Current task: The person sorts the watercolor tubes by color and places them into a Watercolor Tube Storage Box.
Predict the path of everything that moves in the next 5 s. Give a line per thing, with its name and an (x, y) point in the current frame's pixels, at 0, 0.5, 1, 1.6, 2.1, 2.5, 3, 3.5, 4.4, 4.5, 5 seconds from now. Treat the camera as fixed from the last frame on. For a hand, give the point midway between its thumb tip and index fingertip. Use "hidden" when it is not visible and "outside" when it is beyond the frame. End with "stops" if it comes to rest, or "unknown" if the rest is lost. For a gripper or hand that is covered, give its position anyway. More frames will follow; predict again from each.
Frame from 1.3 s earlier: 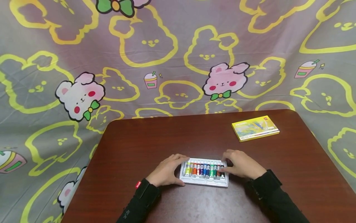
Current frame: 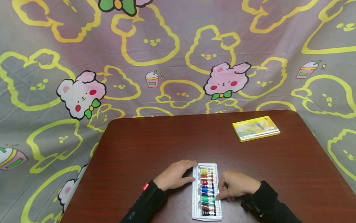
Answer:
black watercolor tube: (209, 214) (209, 214) (209, 214) (209, 214) (209, 214) (209, 214) (209, 214) (209, 214) (212, 212) (213, 211) (218, 204)
white tray of watercolor tubes: (206, 191) (207, 191) (207, 191) (207, 191) (207, 191) (207, 191) (207, 191) (207, 191) (209, 190) (211, 188) (214, 184)
yellow watercolor box: (256, 128) (256, 128) (254, 129) (227, 136) (213, 138) stops
left hand: (189, 168) (189, 169) (189, 170) (189, 170) (188, 170) (189, 170) (188, 170) (191, 176) (204, 207) (205, 206) (209, 199)
right hand: (211, 193) (237, 136) (247, 127) (222, 133) (208, 137) (207, 136) (207, 135) (208, 134) (206, 123) (205, 124) (203, 126)

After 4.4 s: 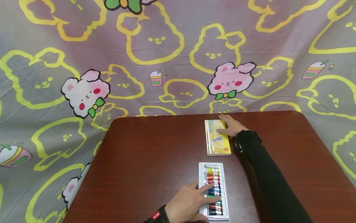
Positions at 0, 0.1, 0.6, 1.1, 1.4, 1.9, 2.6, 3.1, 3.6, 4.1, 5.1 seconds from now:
black watercolor tube: (216, 213) (217, 211) (221, 205) (222, 204) (221, 205) (221, 203) (220, 192) (220, 188) (220, 186) hidden hidden
white tray of watercolor tubes: (213, 190) (215, 189) (218, 184) (218, 183) (218, 184) (218, 182) (218, 175) (218, 178) (219, 180) hidden hidden
yellow watercolor box: (217, 137) (217, 138) (215, 138) (214, 139) (214, 140) (215, 143) (214, 147) (214, 150) (215, 155) (214, 161) (214, 162)
left hand: (208, 208) (209, 206) (212, 200) (213, 198) (212, 198) (211, 195) (211, 185) (205, 178) (205, 176) (203, 171) (202, 171)
right hand: (209, 123) (208, 124) (207, 126) (207, 127) (207, 129) (206, 131) (206, 134) (205, 137) (205, 141) (205, 146) (205, 146)

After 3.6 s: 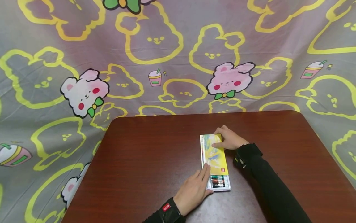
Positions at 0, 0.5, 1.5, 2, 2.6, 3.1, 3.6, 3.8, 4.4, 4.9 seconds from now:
yellow watercolor box: (214, 154) (213, 161) (213, 162) (213, 161) (206, 159) (206, 161) (208, 159) (208, 158) (208, 153) (207, 152)
left hand: (204, 175) (202, 171) (201, 171) (198, 172) (195, 169) (187, 162) (186, 164) (185, 163) (186, 157) (185, 156)
right hand: (204, 140) (204, 145) (204, 146) (207, 154) (199, 163) (206, 161) (214, 156) (214, 155) (214, 150) unknown

